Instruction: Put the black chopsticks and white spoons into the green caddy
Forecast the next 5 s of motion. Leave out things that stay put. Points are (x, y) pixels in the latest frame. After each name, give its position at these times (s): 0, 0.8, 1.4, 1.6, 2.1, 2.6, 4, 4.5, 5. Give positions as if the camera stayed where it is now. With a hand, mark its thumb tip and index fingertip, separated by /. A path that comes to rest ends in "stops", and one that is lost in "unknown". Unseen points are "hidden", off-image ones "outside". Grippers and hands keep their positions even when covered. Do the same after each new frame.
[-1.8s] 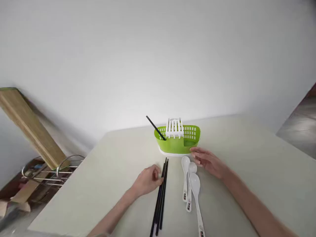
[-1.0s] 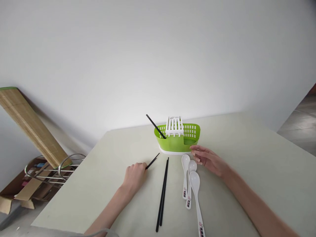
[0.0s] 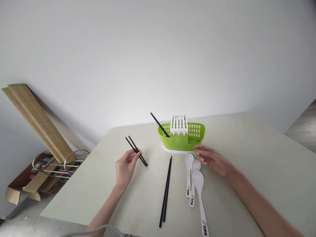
pair of black chopsticks: (137, 152) (138, 154) (136, 154) (136, 155) (138, 155) (152, 147) (135, 119) (156, 124) (159, 125)
left hand: (140, 153)/(138, 151) (142, 155)/(140, 154) (140, 155)/(139, 153) (141, 155)/(139, 154) (141, 156)/(139, 154) (150, 141)/(149, 142) (127, 112)/(128, 115) (154, 116)/(152, 121) (159, 120)/(155, 124)
right hand: (200, 152)/(195, 148) (200, 152)/(195, 149) (200, 152)/(195, 149) (200, 152)/(195, 149) (199, 152)/(194, 149) (199, 154)/(193, 151) (193, 156)/(189, 157) stops

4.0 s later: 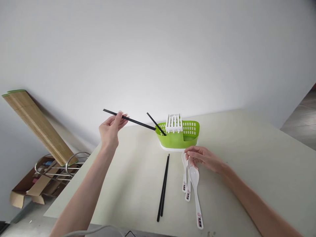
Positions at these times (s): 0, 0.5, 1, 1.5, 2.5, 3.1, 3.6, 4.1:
pair of black chopsticks: (130, 120) (152, 124) (155, 125) stops
pair of black chopsticks: (164, 187) (164, 187) (164, 187) (164, 187) (153, 165) (142, 151) (142, 154) (144, 155)
left hand: (123, 113)/(124, 116) (150, 116)/(148, 121) (156, 119)/(152, 124) (154, 134)/(151, 138) (146, 168)/(149, 174) (143, 152)/(141, 151) (144, 158)/(142, 155) (147, 158)/(145, 156)

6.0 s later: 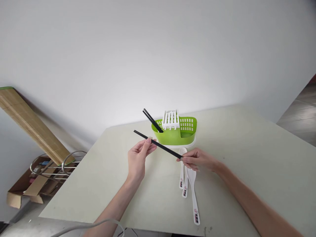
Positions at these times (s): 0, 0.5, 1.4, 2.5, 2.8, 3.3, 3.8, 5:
pair of black chopsticks: (159, 144) (139, 132) (147, 122) (153, 121) hidden hidden hidden hidden
large white spoon: (194, 194) (194, 194) (194, 194) (194, 194) (194, 194) (194, 194) (191, 190) (137, 126)
left hand: (150, 139)/(152, 140) (129, 126)/(130, 128) (146, 116)/(145, 119) (152, 119)/(148, 122) (157, 129)/(155, 129) (197, 179)/(185, 166) (194, 173)/(189, 173) (128, 118)/(129, 127)
right hand: (181, 159)/(191, 171) (183, 157)/(175, 153) (184, 154)/(176, 151) (185, 152)/(178, 151) (193, 141)/(190, 140) stops

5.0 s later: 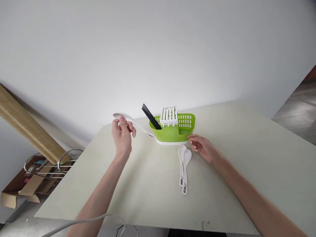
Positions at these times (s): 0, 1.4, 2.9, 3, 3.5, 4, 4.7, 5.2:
large white spoon: (134, 123) (152, 126) (154, 127) (153, 126) (150, 124) (148, 123) (151, 122) (151, 122)
left hand: (124, 115)/(125, 124) (147, 122)/(147, 122) (157, 127)/(156, 127) (153, 126)/(153, 125) (145, 119)/(149, 119) (143, 117)/(141, 117) (190, 162)/(183, 153) (192, 163)/(182, 150)

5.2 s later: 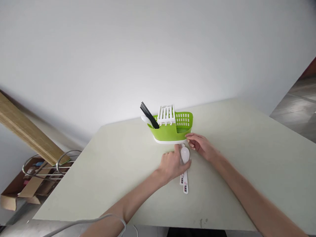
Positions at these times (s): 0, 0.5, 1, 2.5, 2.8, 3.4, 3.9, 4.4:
small white spoon: (186, 170) (184, 171) (187, 160) (136, 133) (137, 120) (144, 121) (147, 125) (148, 125)
left hand: (190, 162)/(180, 149) (187, 163)/(183, 155) (189, 159)/(185, 165) (131, 121)/(137, 117) (124, 111)/(129, 106) (139, 114)/(137, 115) (150, 123)/(145, 120) (151, 123)/(146, 121)

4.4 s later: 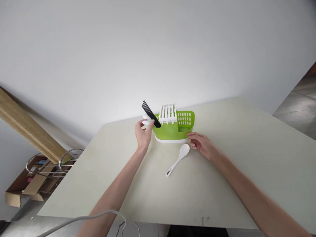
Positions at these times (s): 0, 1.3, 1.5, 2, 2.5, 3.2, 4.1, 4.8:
small white spoon: (178, 161) (182, 156) (181, 156) (160, 150) (144, 126) (149, 124) (150, 126) (155, 127)
left hand: (153, 122)/(147, 120) (188, 156)/(190, 145) (188, 158)/(188, 144) (165, 152)/(163, 142) (146, 120)/(145, 122) (147, 120)/(147, 119) (152, 128)/(154, 124) (152, 136)/(149, 128)

